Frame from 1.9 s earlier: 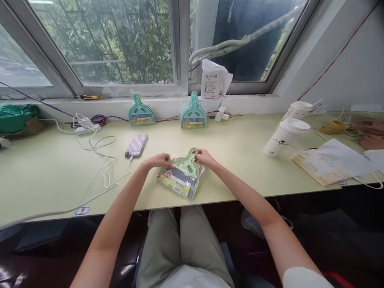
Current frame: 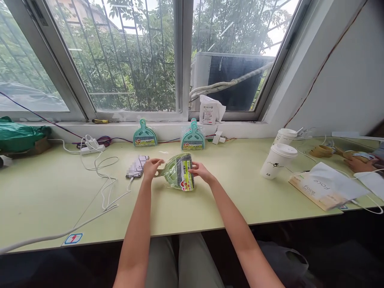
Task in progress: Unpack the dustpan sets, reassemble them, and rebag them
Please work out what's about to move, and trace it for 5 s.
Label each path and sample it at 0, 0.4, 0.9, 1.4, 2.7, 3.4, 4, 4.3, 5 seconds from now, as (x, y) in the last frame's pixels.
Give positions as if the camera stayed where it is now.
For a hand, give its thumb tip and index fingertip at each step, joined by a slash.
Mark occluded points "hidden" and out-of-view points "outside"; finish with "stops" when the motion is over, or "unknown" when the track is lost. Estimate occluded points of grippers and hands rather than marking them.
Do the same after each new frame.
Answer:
green dustpan: (177, 172) (192, 157) (183, 162) (187, 165) (179, 171) (196, 173) (196, 174) (196, 175) (179, 161)
green hand brush: (179, 172) (194, 157) (183, 166) (187, 171) (216, 174) (199, 173) (199, 174) (198, 175) (182, 165)
colorful label card: (187, 175) (197, 162) (194, 167) (248, 165) stops
clear plastic bag: (175, 172) (136, 161) (139, 169) stops
left hand: (163, 160)/(163, 161) (129, 157)/(109, 160) (176, 161)/(177, 162) (180, 162)/(180, 158) (168, 164)/(167, 167) (186, 173)/(187, 170) (180, 174)/(184, 174) (180, 174)/(185, 174) (177, 166)/(175, 163)
right hand: (188, 170)/(186, 164) (198, 161)/(201, 158) (195, 164)/(195, 166) (193, 162)/(192, 163) (210, 167)/(213, 166) (191, 173)/(191, 171) (190, 173)/(190, 172) (190, 174)/(190, 172) (233, 165)/(240, 161)

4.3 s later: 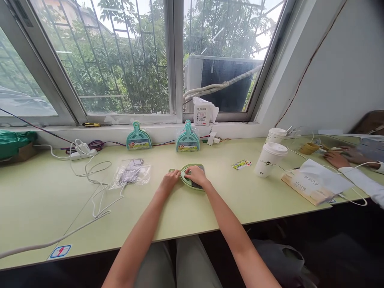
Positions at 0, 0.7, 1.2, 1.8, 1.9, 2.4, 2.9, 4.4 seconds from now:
green dustpan: (191, 177) (175, 164) (166, 164) (169, 165) (170, 166) (174, 164) (176, 164) (180, 162)
green hand brush: (194, 177) (177, 167) (168, 167) (172, 167) (172, 168) (175, 165) (177, 165) (181, 163)
colorful label card: (242, 165) (243, 163) (195, 172) (192, 165) (192, 158) (187, 163) (181, 169) (184, 167)
left hand: (175, 177)/(180, 177) (172, 168)/(170, 165) (164, 167)/(160, 165) (166, 167)/(162, 164) (167, 167)/(163, 164) (173, 167)/(170, 163) (176, 170)/(171, 162) (160, 163)/(159, 159)
right hand: (185, 176)/(185, 174) (227, 166)/(234, 161) (201, 167)/(197, 167) (194, 166)/(193, 163) (195, 160)/(193, 156) unknown

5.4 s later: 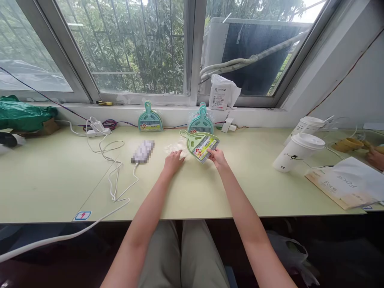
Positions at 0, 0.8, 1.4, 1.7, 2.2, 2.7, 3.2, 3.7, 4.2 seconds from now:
green dustpan: (200, 146) (189, 155) (190, 145) (193, 144) (195, 142) (198, 140) (188, 141) (183, 144) (190, 148)
green hand brush: (201, 146) (191, 155) (191, 146) (194, 144) (196, 143) (199, 141) (189, 143) (184, 146) (191, 150)
colorful label card: (205, 149) (195, 157) (195, 150) (196, 149) (198, 147) (200, 146) (190, 147) (185, 150) (191, 155)
clear plastic bag: (175, 150) (165, 142) (178, 131) (183, 137) (189, 135) (195, 136) (187, 141) (183, 145) (190, 149)
left hand: (186, 157)/(184, 153) (171, 151)/(175, 150) (172, 141)/(171, 138) (186, 147)/(186, 144) (192, 149)/(192, 145) (198, 155)/(198, 150) (184, 149)/(181, 147) (178, 152)/(177, 149) (186, 155)/(184, 149)
right hand: (207, 149)/(208, 147) (197, 156)/(198, 154) (195, 151)/(198, 150) (197, 149)/(199, 148) (199, 147)/(202, 145) (201, 147)/(204, 146) (194, 148)/(195, 150) (200, 150)/(198, 151) (200, 153)/(202, 149)

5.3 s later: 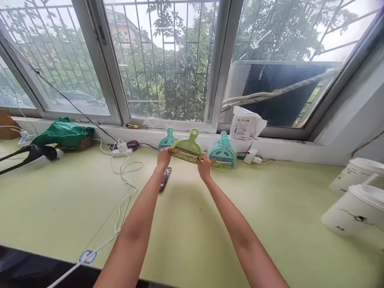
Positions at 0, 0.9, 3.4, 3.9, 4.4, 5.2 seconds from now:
green dustpan: (188, 148) (169, 144) stops
green hand brush: (187, 150) (169, 146) stops
colorful label card: (185, 156) (168, 152) stops
clear plastic bag: (187, 150) (169, 145) stops
left hand: (173, 153)/(173, 151) (161, 149)/(153, 145) (196, 188)/(201, 188) (195, 189)/(200, 186) (196, 185)/(201, 184) (193, 182)/(197, 182)
right hand: (197, 159)/(199, 155) (179, 150)/(187, 143) unknown

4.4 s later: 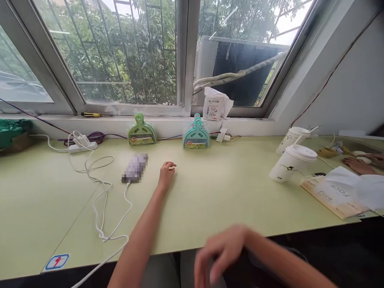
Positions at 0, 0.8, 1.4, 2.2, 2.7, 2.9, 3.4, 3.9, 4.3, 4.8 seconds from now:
teal dustpan: (196, 136) (196, 137) (183, 162) (183, 165) (196, 157) (194, 160) (183, 170) (181, 169) (191, 180) (176, 174)
teal hand brush: (196, 138) (196, 139) (184, 164) (185, 167) (198, 159) (196, 161) (183, 173) (184, 173) (190, 186) (222, 175)
colorful label card: (196, 145) (195, 145) (188, 174) (195, 173) (204, 166) (202, 167) (192, 181) (268, 164) stops
clear plastic bag: (196, 135) (196, 136) (185, 167) (183, 166) (137, 167) (117, 168) (122, 166) stops
left hand: (173, 169)/(178, 167) (170, 166)/(174, 166) (173, 163)/(178, 161) (168, 162)/(171, 166) unknown
right hand: outside (208, 143)/(208, 143) (199, 160)/(201, 161) (194, 166)/(197, 164) (204, 163)/(206, 162) (202, 164)/(204, 163) (191, 171)/(191, 171) (225, 152)/(219, 162) (192, 168)/(192, 172) (216, 163)/(216, 165)

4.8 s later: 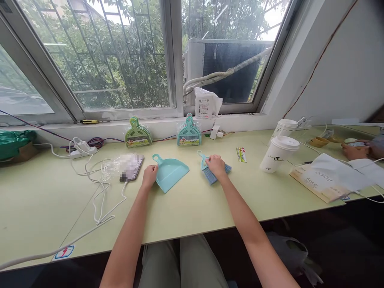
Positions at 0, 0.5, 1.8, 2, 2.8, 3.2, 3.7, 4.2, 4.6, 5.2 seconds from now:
teal dustpan: (170, 172) (177, 175) (195, 177) (191, 170) (170, 163) (161, 160) (176, 165) (175, 163) (174, 162) (181, 159)
teal hand brush: (213, 170) (207, 170) (196, 181) (190, 175) (172, 168) (163, 164) (176, 169) (176, 166) (176, 164) (182, 161)
colorful label card: (241, 154) (241, 154) (241, 154) (241, 154) (202, 159) (192, 167) (180, 171) (177, 174) (175, 172) (187, 168)
left hand: (158, 164)/(159, 169) (166, 170)/(164, 176) (176, 172)/(178, 164) (183, 170)/(182, 165) unknown
right hand: (207, 159)/(208, 161) (201, 165)/(202, 164) (186, 174)/(187, 172) (186, 162)/(187, 162) (203, 164)/(196, 162) (190, 168)/(189, 163) (176, 166)/(179, 157) (177, 166)/(180, 158) (184, 163)/(189, 158) (186, 163)/(189, 161)

